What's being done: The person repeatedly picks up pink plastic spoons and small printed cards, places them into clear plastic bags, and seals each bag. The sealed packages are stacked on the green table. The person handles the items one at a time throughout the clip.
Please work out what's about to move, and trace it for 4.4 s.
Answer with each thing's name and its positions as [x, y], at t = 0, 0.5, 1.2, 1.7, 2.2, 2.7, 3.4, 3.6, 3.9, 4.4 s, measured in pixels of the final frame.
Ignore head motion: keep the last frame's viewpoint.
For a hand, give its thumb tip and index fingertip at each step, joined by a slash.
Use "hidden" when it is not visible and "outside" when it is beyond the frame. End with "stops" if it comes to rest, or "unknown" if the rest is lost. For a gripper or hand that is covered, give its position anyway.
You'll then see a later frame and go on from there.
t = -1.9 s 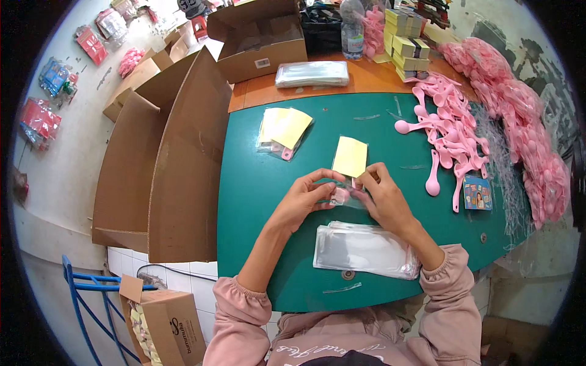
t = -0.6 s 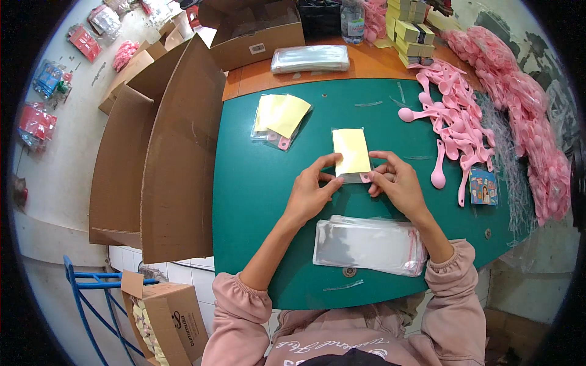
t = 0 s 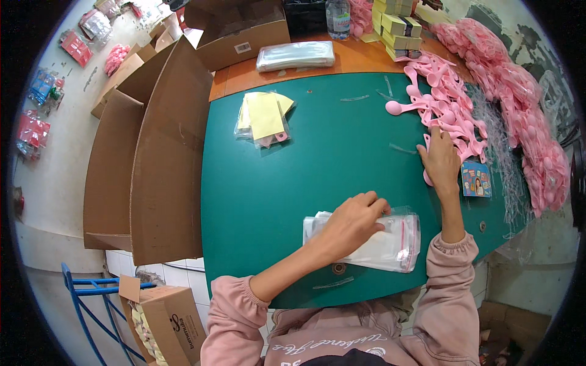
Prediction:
pink plastic spoon: [428, 165] [409, 166] [395, 158] [389, 159] [375, 159] [325, 173] [324, 187] [329, 190] [331, 192] [334, 197]
clear plastic bag: [371, 241] [360, 197] [366, 198] [362, 192] [368, 170] [349, 151] [350, 170] [355, 173] [348, 185] [350, 185]
printed card with yellow back: [476, 180] [476, 180] [476, 180] [476, 180] [476, 180] [476, 180] [485, 170] [449, 141] [398, 168] [372, 177]
left hand: [383, 226]/[385, 212] [355, 181]/[352, 175] [356, 193]/[355, 193] [352, 176]/[352, 163] [364, 161]/[370, 174] [348, 130]/[362, 145] [360, 152]/[366, 160] [364, 159]/[369, 167] [369, 161]/[371, 170] [372, 165]/[377, 158]
right hand: [432, 144]/[434, 131] [420, 135]/[417, 119] [420, 136]/[425, 127] [415, 137]/[422, 128] [416, 143]/[404, 134] [492, 163]/[495, 163] [507, 164]/[508, 164] [481, 141]/[479, 137] [427, 149]/[426, 145] [395, 169]/[392, 164]

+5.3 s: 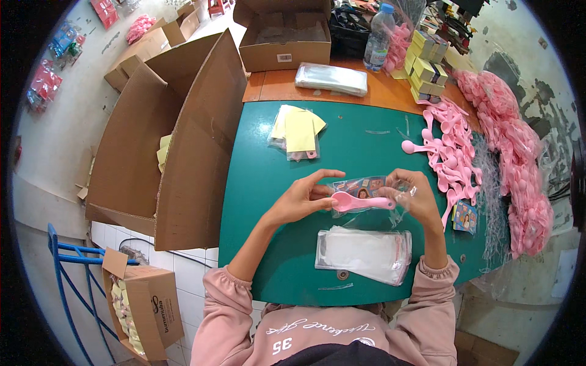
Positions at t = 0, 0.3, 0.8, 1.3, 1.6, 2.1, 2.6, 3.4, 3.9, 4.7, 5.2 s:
pink plastic spoon: [363, 202] [364, 168] [352, 187] [352, 189] [352, 190] [353, 192] [358, 195] [344, 194] [345, 191] [357, 203] [356, 208]
clear plastic bag: [368, 195] [368, 170] [347, 175] [347, 175] [347, 175] [348, 179] [354, 180] [344, 178] [346, 175] [348, 182] [346, 185]
printed card with yellow back: [360, 190] [359, 158] [349, 164] [348, 166] [348, 166] [349, 167] [357, 169] [349, 168] [350, 164] [349, 177] [346, 181]
left hand: [338, 206]/[343, 177] [330, 184]/[324, 166] [331, 201]/[335, 195] [325, 198]/[329, 187] [328, 197]/[329, 186] [330, 199]/[334, 191] [336, 207]/[342, 206] [340, 225]/[333, 218] [339, 220]/[333, 217] [334, 211]/[333, 203] [334, 209]/[328, 203]
right hand: [382, 193]/[386, 190] [376, 179]/[378, 169] [360, 190]/[356, 172] [335, 216]/[338, 207] [334, 215]/[337, 207] [425, 181]/[425, 177] [358, 208]/[362, 197] [364, 207]/[356, 194] [360, 207]/[353, 192] [364, 208]/[365, 204] [365, 205]/[367, 199]

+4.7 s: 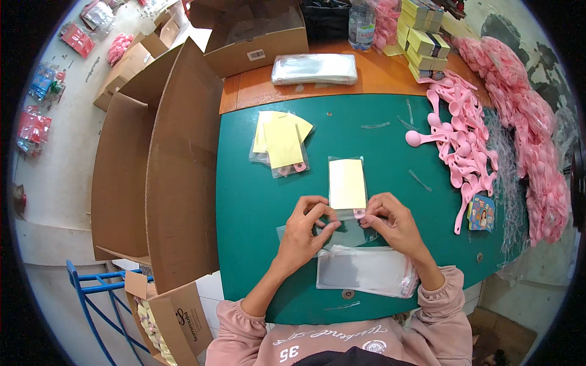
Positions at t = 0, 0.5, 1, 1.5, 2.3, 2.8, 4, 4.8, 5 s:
pink plastic spoon: [359, 212] [359, 216] [324, 184] [316, 176] stops
clear plastic bag: [347, 188] [346, 191] [307, 160] [297, 156] stops
printed card with yellow back: [347, 184] [345, 188] [305, 155] [296, 153] stops
pink plastic spoon: [462, 207] [462, 207] [462, 207] [455, 201] [373, 235] [335, 244] stops
clear plastic bag: [339, 234] [339, 234] [339, 234] [345, 237] [364, 236] [358, 231] [358, 240] stops
printed card with yellow back: [482, 213] [482, 213] [482, 213] [482, 213] [482, 213] [482, 213] [406, 229] [425, 193] [399, 223]
left hand: [334, 224]/[332, 216] [334, 221]/[327, 215] [308, 199]/[301, 173] [346, 225]/[348, 212] [363, 230]/[368, 219] [352, 213]/[363, 220] [362, 222]/[368, 225] [360, 221]/[367, 221] [360, 219]/[364, 220]
right hand: [367, 217]/[368, 213] [368, 213]/[371, 206] [430, 207]/[437, 195] [459, 218]/[463, 210] [402, 216]/[413, 209] [439, 236]/[417, 213] [412, 216]/[411, 203] [439, 199]/[443, 202] [415, 218]/[420, 216]

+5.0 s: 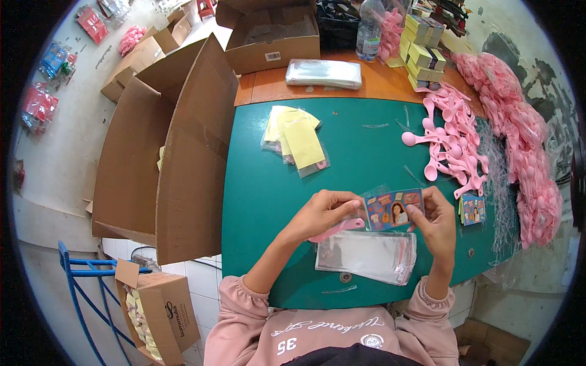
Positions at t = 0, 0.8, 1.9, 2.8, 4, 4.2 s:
pink plastic spoon: [337, 230] [336, 233] [344, 240] [377, 185] stops
clear plastic bag: [360, 216] [359, 218] [363, 226] [365, 174] stops
printed card with yellow back: [395, 210] [373, 211] [368, 223] [362, 160] stops
left hand: [360, 203]/[363, 208] [356, 206]/[356, 213] [366, 215]/[365, 207] [347, 194]/[341, 176] [340, 199]/[339, 182] [341, 199]/[340, 182]
right hand: [410, 204]/[414, 203] [433, 185]/[429, 173] [377, 226]/[373, 215] [379, 196]/[380, 179] [367, 216]/[370, 209] [362, 213]/[366, 207]

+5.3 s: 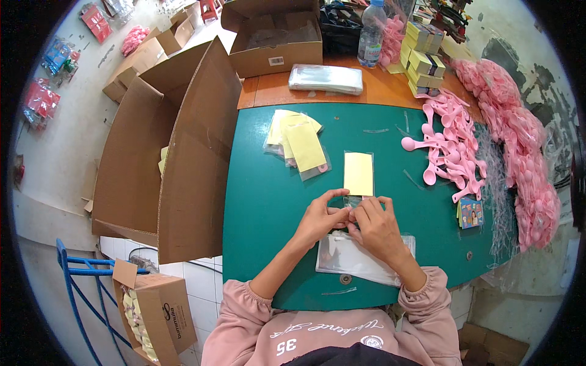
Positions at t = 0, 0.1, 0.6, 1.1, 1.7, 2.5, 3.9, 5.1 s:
pink plastic spoon: hidden hidden [365, 197] [366, 198] [361, 198] [361, 199] [368, 203] [339, 161]
clear plastic bag: [359, 181] [359, 181] [358, 181] [358, 182] [356, 182] [356, 183] [360, 181] [329, 142]
printed card with yellow back: [359, 174] [359, 174] [358, 174] [358, 174] [357, 171] [356, 174] [360, 176] [328, 137]
left hand: [348, 207]/[346, 192] [348, 208]/[346, 193] [348, 207]/[346, 191] [344, 211]/[319, 172] [344, 207]/[333, 177] [345, 210]/[346, 185] [350, 209]/[346, 205] [386, 249]/[386, 234]
right hand: [352, 222]/[357, 217] [351, 222]/[357, 216] [352, 225]/[359, 215] [350, 229]/[355, 222] [385, 232]/[389, 226] [356, 232]/[360, 224] [374, 204]/[377, 202] [493, 166]/[480, 161]

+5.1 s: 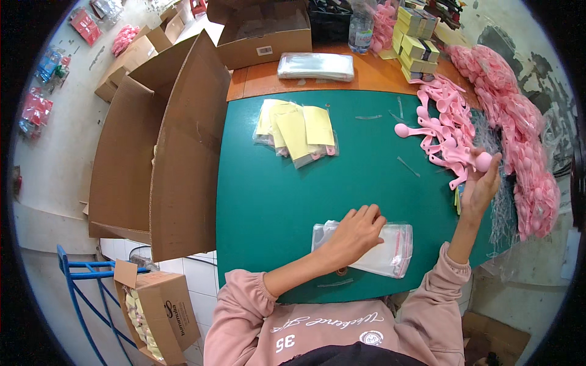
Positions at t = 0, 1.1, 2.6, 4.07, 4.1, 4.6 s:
pink plastic spoon: [472, 159] [418, 210] [348, 207] [377, 203] [377, 204] hidden
clear plastic bag: [368, 249] [369, 214] [371, 186] [388, 201] [388, 201] [361, 173]
printed card with yellow back: [469, 201] [469, 201] [471, 201] [389, 195] [389, 196] [359, 160]
left hand: [382, 239]/[382, 223] [370, 211]/[367, 202] [361, 173]/[375, 184] [350, 199]/[362, 174] [351, 200]/[362, 176] [344, 192]/[339, 176]
right hand: [492, 153]/[478, 148] [436, 205]/[440, 191] [479, 195]/[484, 195] [405, 203]/[415, 202] [404, 203]/[413, 203] [369, 216]/[365, 194]

